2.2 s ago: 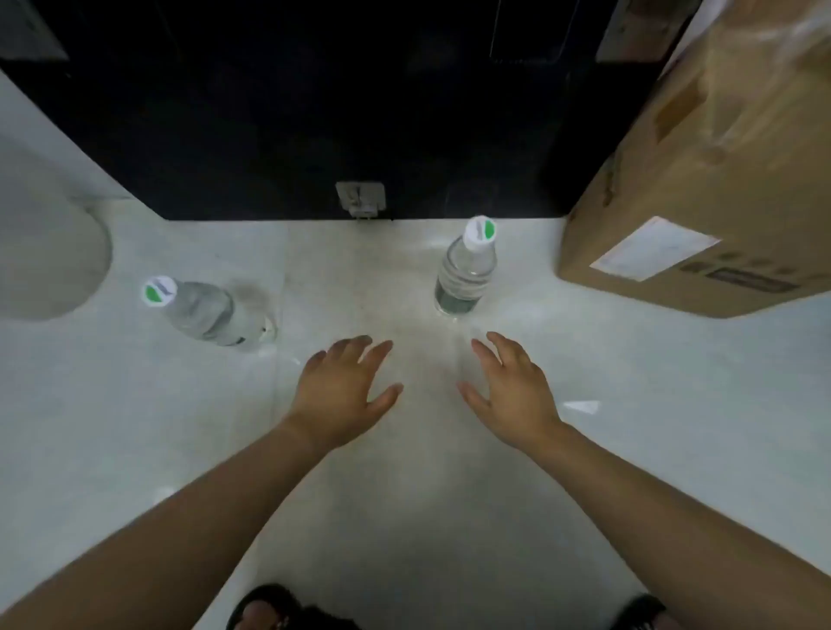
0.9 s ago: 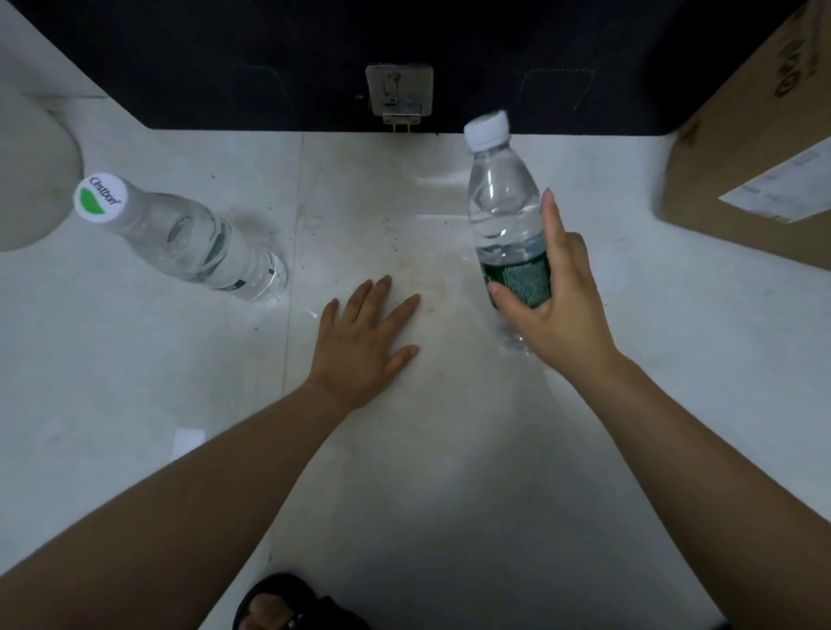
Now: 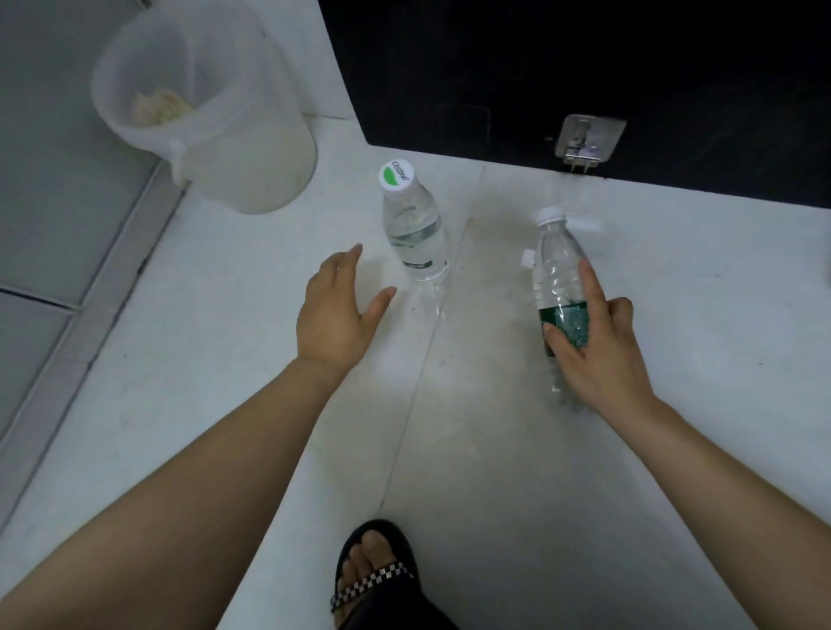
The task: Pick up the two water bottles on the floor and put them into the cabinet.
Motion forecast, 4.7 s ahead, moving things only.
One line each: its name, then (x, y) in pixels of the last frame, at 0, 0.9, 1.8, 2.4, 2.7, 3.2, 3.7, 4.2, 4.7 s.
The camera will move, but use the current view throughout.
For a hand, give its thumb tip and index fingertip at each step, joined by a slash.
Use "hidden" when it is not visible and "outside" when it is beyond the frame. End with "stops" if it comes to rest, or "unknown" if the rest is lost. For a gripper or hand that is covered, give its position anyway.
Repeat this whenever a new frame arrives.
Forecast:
clear water bottle with teal-green label: (562, 305) (651, 331) hidden hidden hidden hidden hidden hidden hidden
clear water bottle with white-green cap and narrow label: (414, 227) (469, 295) hidden hidden hidden hidden hidden hidden hidden
left hand: (389, 284)/(354, 243) (488, 275)/(452, 237) unknown
right hand: (550, 323)/(593, 252) (635, 342)/(691, 281) unknown

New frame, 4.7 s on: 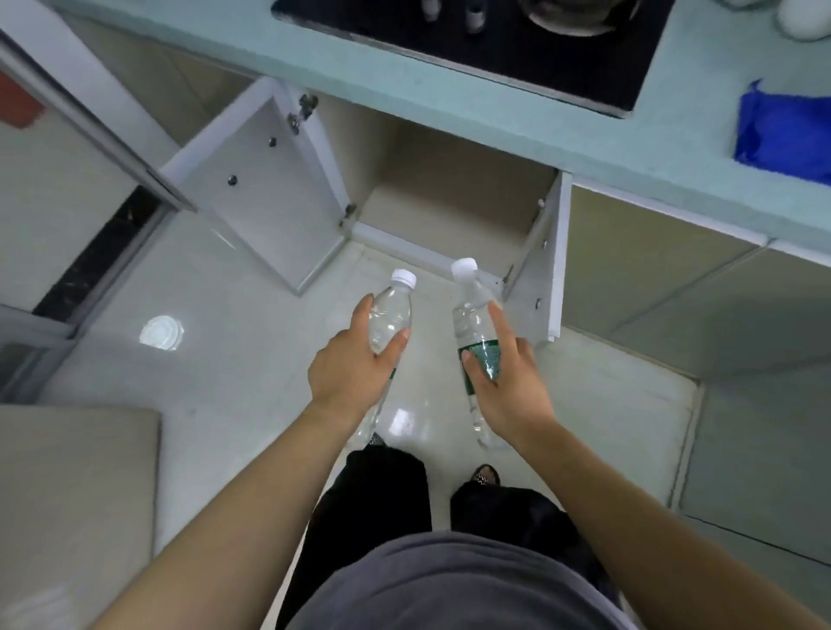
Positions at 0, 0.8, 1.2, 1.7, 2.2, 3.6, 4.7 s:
clear water bottle with teal-green label: (479, 353) (378, 158) (353, 164) (383, 218) (408, 234) (407, 225) (396, 195)
clear water bottle with white-green cap and narrow label: (384, 348) (321, 166) (313, 154) (361, 202) (378, 214) (375, 189) (375, 189)
left hand: (400, 324)/(368, 290) (337, 147)/(322, 127) (329, 138)/(323, 121) (375, 195)/(372, 178) (388, 205)/(384, 193) (381, 213)/(368, 192) (379, 229)/(381, 221)
right hand: (469, 348)/(495, 296) (377, 171)/(398, 136) (352, 173)/(374, 148) (384, 221)/(398, 202) (408, 234)/(418, 220) (406, 227)/(417, 212) (392, 205)/(408, 188)

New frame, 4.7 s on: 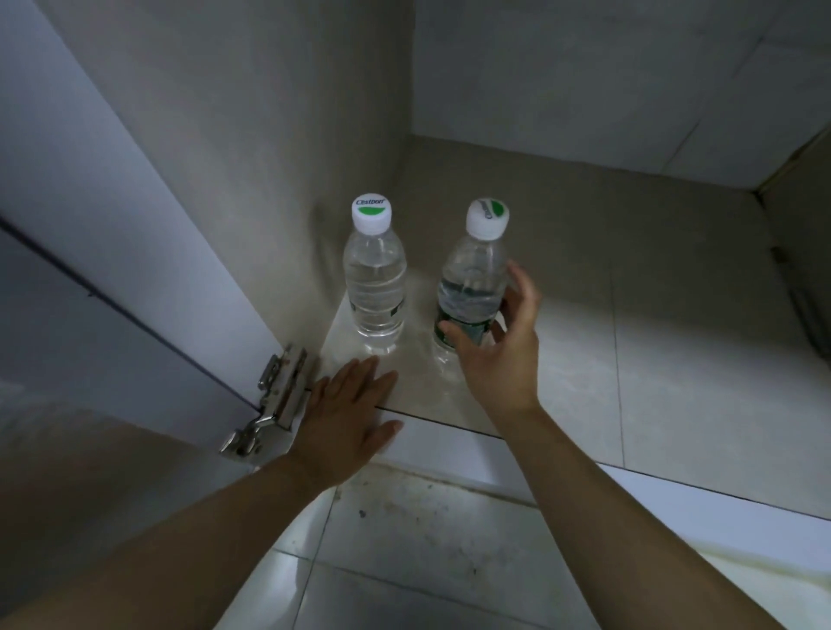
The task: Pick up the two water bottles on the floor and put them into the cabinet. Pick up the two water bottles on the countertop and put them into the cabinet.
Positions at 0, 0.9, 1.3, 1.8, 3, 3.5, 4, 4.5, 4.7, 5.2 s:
left hand: (399, 415)/(390, 376) (429, 475)/(423, 383) unknown
right hand: (444, 332)/(500, 267) (571, 497)/(591, 423) unknown

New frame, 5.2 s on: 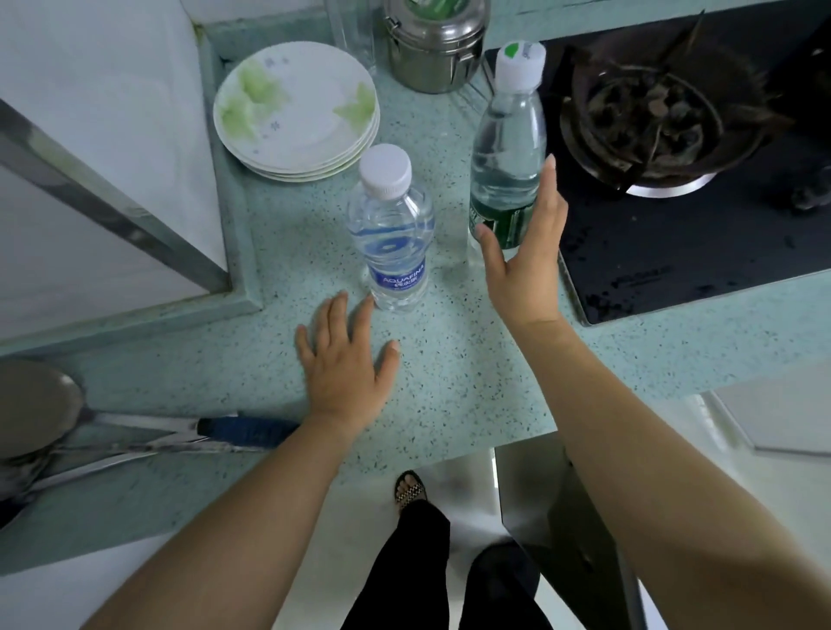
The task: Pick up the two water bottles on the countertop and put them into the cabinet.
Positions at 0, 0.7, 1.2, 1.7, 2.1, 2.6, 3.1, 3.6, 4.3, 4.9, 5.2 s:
water bottle with blue label: (392, 234) (389, 238) (436, 227) (491, 383) outside outside outside outside (629, 347) (598, 312) (592, 323)
water bottle with dark green label: (506, 162) (532, 309) (539, 309) (660, 455) outside outside outside outside (702, 368) (647, 346) (647, 329)
left hand: (390, 341)/(365, 300) (424, 262)/(359, 212) (457, 251)/(409, 176) (526, 386)/(493, 303) outside/(753, 552) outside outside outside (639, 347)/(625, 326) (608, 316)/(592, 296) (602, 329)/(582, 310)
right hand: (487, 223)/(552, 165) (527, 332)/(558, 273) (525, 329)/(558, 273) (639, 459)/(700, 402) outside outside outside outside (691, 373)/(700, 351) (640, 355)/(651, 334) (638, 336)/(653, 316)

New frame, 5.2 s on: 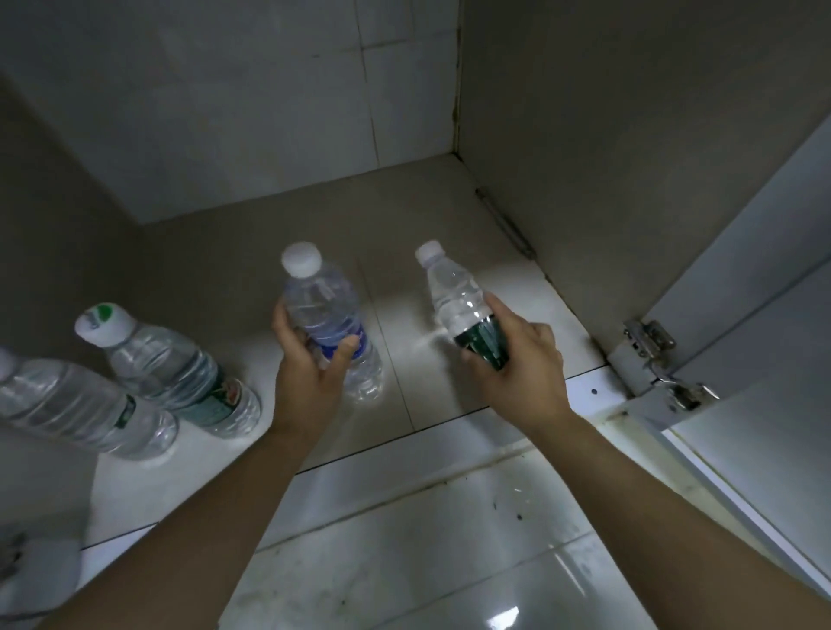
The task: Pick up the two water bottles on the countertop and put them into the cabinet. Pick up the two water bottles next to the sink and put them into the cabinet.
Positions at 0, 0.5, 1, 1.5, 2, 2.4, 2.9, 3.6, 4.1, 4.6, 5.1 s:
water bottle with dark green label: (467, 318) (449, 309) (456, 317) stops
left hand: (355, 336)/(292, 290) (362, 448)/(341, 402) (372, 459)/(350, 413) (450, 533)/(393, 407) unknown
right hand: (466, 349)/(486, 285) (428, 352)/(472, 289) (445, 396)/(483, 344) (564, 460)/(586, 374) unknown

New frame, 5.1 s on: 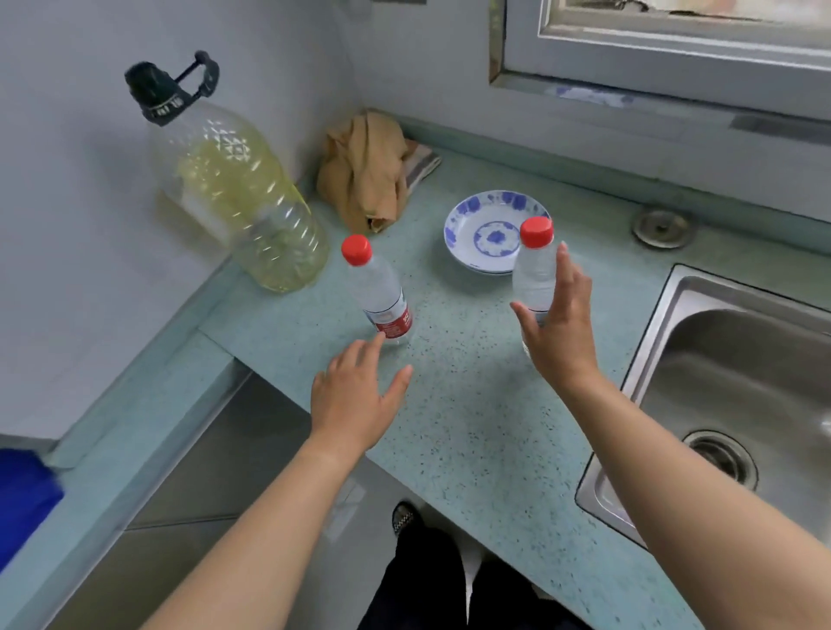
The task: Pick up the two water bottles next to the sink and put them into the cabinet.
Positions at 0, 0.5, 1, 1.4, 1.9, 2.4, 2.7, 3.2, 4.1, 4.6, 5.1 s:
water bottle with red cap and red label: (535, 286) (514, 309) (518, 357) (506, 405) (509, 507) outside outside hidden outside outside outside
water bottle with red cap and red label: (380, 294) (387, 281) (419, 282) (387, 365) (379, 572) outside outside hidden outside outside outside
left hand: (408, 364)/(377, 329) (394, 292)/(358, 244) (434, 271)/(420, 222) (405, 345)/(394, 302) (389, 528)/(346, 485) outside unknown
right hand: (515, 302)/(557, 241) (480, 310)/(510, 247) (486, 333)/(518, 286) (479, 366)/(508, 330) (472, 491)/(482, 431) outside outside unknown

